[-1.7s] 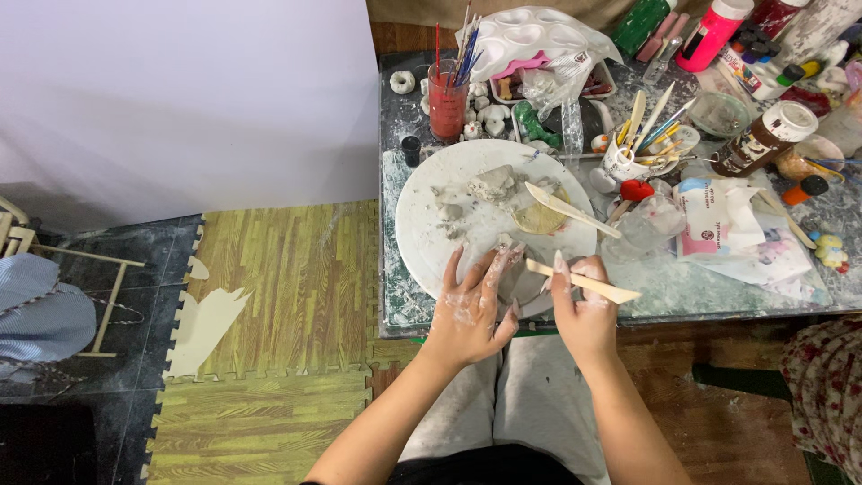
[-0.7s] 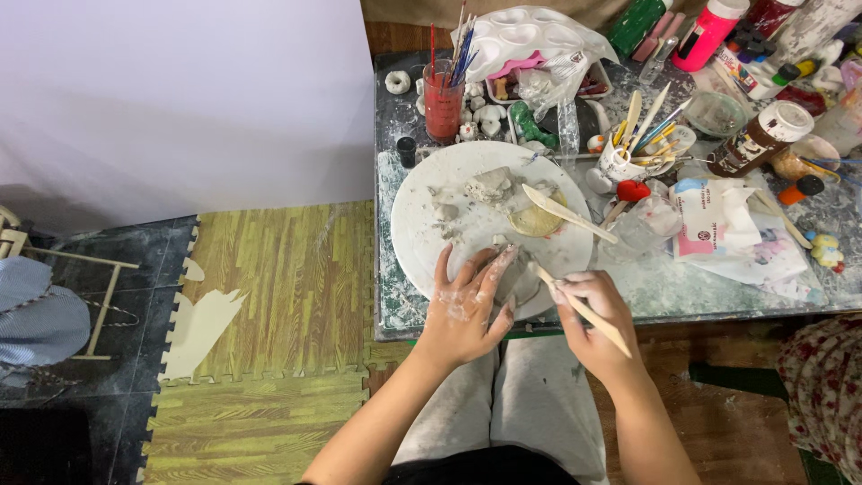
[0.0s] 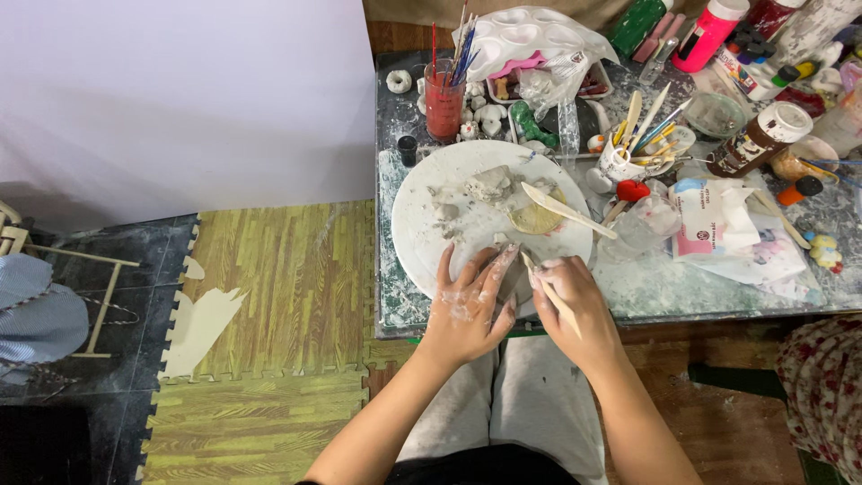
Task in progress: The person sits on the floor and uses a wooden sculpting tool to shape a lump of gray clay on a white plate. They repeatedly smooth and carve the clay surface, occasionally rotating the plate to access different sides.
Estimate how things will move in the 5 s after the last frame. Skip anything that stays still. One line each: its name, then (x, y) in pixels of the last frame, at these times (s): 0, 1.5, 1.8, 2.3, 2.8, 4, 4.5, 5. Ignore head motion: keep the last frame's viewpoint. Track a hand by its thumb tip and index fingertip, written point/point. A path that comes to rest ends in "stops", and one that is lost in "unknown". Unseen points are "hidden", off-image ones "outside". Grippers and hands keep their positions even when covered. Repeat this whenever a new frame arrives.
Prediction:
wooden sculpting tool with angled tip: (554, 296) (575, 262) (563, 266) (554, 268) (574, 275) (543, 304) (542, 293) (561, 296)
flat strawberry-shaped gray clay piece: (519, 278) (503, 273) stops
left hand: (514, 304)/(510, 246) (495, 297)/(493, 237) (498, 300)/(486, 236) (496, 295)/(484, 234) (480, 287)/(476, 229) (494, 302)/(480, 244) (489, 301)/(479, 243) (487, 296)/(472, 238)
right hand: (539, 288)/(547, 280) (550, 261)/(550, 256) (540, 262)/(547, 258) (534, 268)/(543, 264) (548, 268)/(558, 268) (521, 294)/(532, 286) (523, 287)/(534, 280) (531, 281)/(540, 282)

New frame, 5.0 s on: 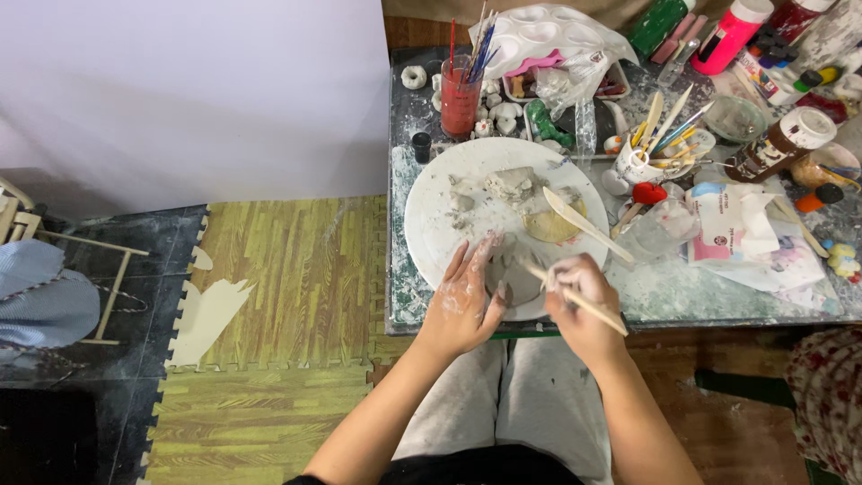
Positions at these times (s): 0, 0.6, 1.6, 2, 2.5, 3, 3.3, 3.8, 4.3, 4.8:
wooden sculpting tool with angled tip: (575, 298) (555, 285) (564, 298) (592, 304) (569, 284) (562, 290) (589, 287) (620, 289) (576, 293) (603, 300)
left hand: (501, 295)/(488, 237) (502, 297)/(499, 241) (505, 300)/(490, 239) (501, 296)/(485, 237) (509, 299)/(489, 233) (510, 300)/(498, 249) (511, 303)/(501, 244) (503, 306)/(505, 246) (511, 306)/(514, 252) (511, 313)/(518, 255)
right hand: (545, 282)/(554, 283) (534, 275)/(543, 270) (540, 283)/(550, 282) (559, 286)/(568, 288) (544, 271)/(557, 271) (542, 280)/(552, 276) (564, 273)/(576, 276) (593, 286)/(600, 281) (556, 284)/(564, 279) (574, 285)/(585, 285)

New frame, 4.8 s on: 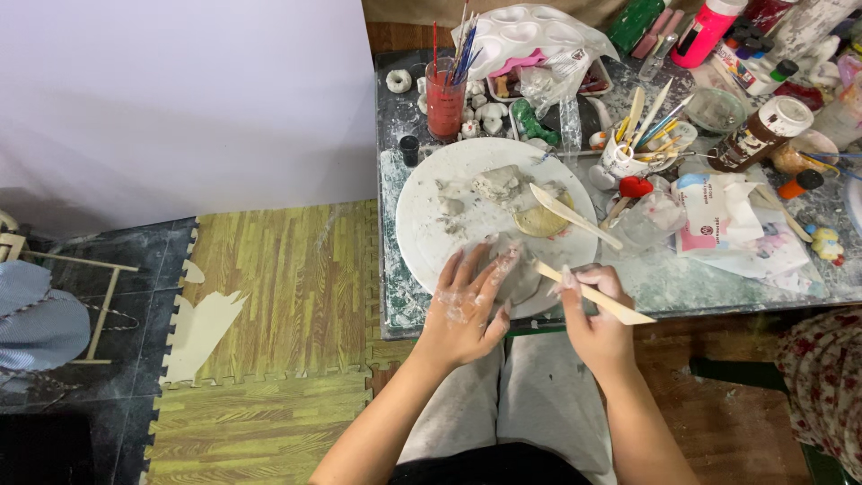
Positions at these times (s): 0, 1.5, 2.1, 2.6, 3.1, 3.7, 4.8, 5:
wooden sculpting tool with angled tip: (594, 295) (567, 275) (596, 263) (583, 263) (589, 294) (578, 307) (561, 301) (556, 304)
left hand: (505, 312)/(509, 254) (503, 298)/(479, 242) (480, 287)/(463, 225) (506, 281)/(480, 223) (509, 286)/(507, 234) (526, 282)/(516, 225) stops
right hand: (566, 281)/(577, 281) (546, 270)/(552, 267) (570, 256)/(581, 258) (560, 265)/(557, 263) (564, 286)/(566, 285) (551, 281)/(564, 283) (537, 274)/(549, 279) (538, 277)/(546, 280)

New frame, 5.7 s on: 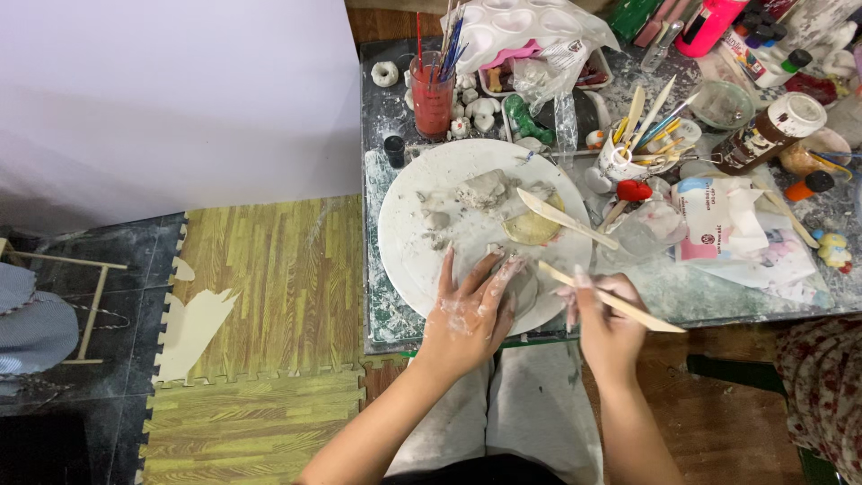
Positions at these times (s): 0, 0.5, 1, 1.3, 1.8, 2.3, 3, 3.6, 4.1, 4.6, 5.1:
wooden sculpting tool with angled tip: (610, 299) (586, 295) (625, 297) (635, 290) (593, 253) (524, 209) (532, 202) stops
red paintbrush: (419, 43) (419, 43) (419, 43) (419, 43) (419, 43) (419, 43) (447, 13) (703, 167) (684, 220) (520, 214) hidden
left hand: (509, 307)/(515, 259) (506, 307)/(518, 263) (511, 313)/(533, 272) (538, 332)/(539, 276) (466, 264)/(474, 244) (418, 62)/(395, 43) (459, 26)/(458, 10) (533, 191)/(533, 153) (524, 229)/(527, 201) (507, 186)/(528, 199) (525, 137)/(467, 88)
right hand: (579, 279)/(580, 289) (554, 284)/(559, 290) (598, 278)/(602, 280) (621, 281)/(618, 273) (586, 253)/(584, 244) (562, 199)/(567, 174) (533, 134)/(539, 84) (762, 232)/(744, 223) (713, 229)/(709, 217) (560, 263)/(557, 229) (574, 333)/(559, 312)

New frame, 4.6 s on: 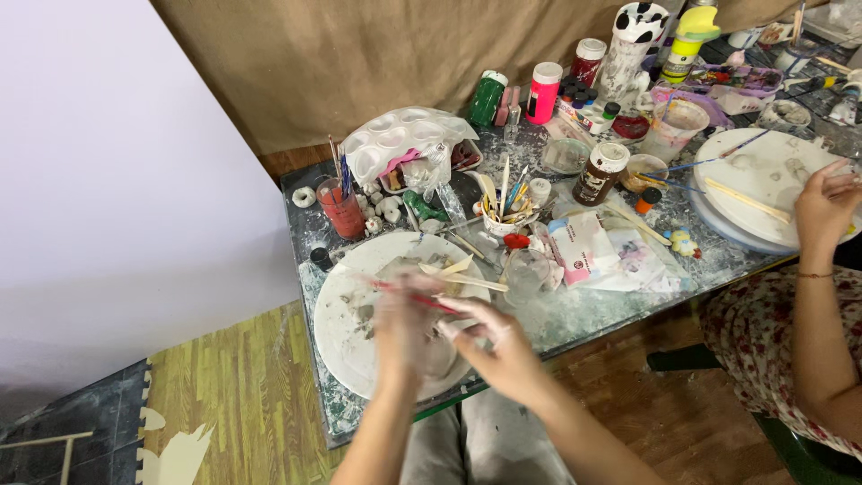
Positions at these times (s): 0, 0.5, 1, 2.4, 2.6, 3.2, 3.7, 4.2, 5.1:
cream knife-shaped sculpting tool: (467, 279) (467, 279) (467, 279) (467, 279) (467, 279) (467, 279) (467, 279) (467, 279) (498, 285)
left hand: (402, 278)/(425, 282) (402, 240)/(350, 212) (354, 329)/(351, 303) (422, 363)/(395, 317) (388, 361)/(365, 325) (401, 390)/(381, 344) (380, 386)/(368, 342) (391, 396)/(371, 349) (425, 389)/(419, 344)
right hand: (451, 334)/(441, 307) (474, 391)/(458, 376) (487, 370)/(473, 352) (455, 348)/(453, 317) (451, 361)/(453, 316) (439, 387)/(454, 318) (437, 386)/(447, 319) (433, 393)/(445, 332) (515, 292)/(516, 287)

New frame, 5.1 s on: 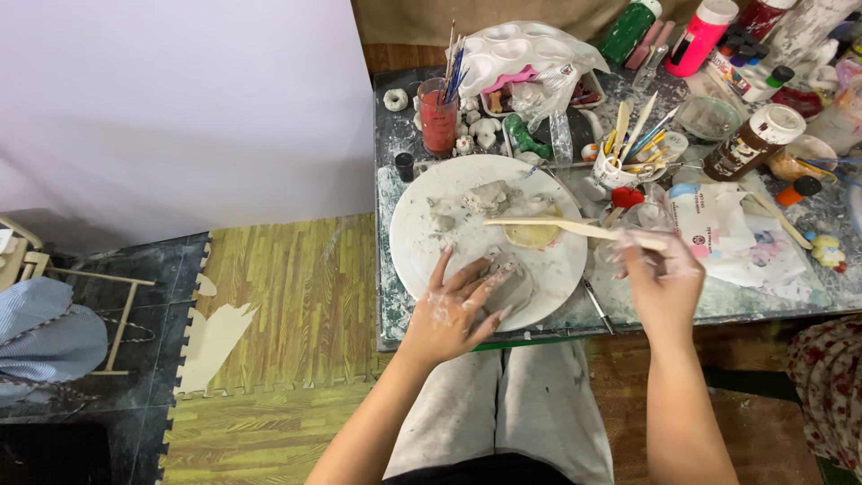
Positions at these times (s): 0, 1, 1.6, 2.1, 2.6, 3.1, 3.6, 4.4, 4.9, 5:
wooden sculpting tool with angled tip: (525, 221) (525, 221) (525, 221) (525, 221) (525, 221) (525, 221) (539, 218) (549, 234) (572, 276) (559, 276)
cream knife-shaped sculpting tool: (599, 233) (603, 289) (558, 290) (577, 281) (586, 273) (597, 270) (599, 253) (552, 247) stops
left hand: (503, 314)/(509, 267) (507, 321)/(482, 249) (513, 318)/(478, 253) (516, 317)/(478, 253) (517, 315)/(478, 254) (519, 321)/(478, 251) (493, 222)/(497, 214) (494, 257)/(494, 249) (484, 287)/(490, 253) (483, 295)/(494, 257)
right hand: (626, 240)/(627, 236) (571, 289)/(565, 282) (535, 286)/(535, 289) (570, 277)/(568, 276) (574, 271)/(570, 273) (599, 277)/(589, 265) (610, 258)/(605, 247) (560, 269)/(560, 240) (552, 271)/(565, 272) (543, 275)/(555, 275)

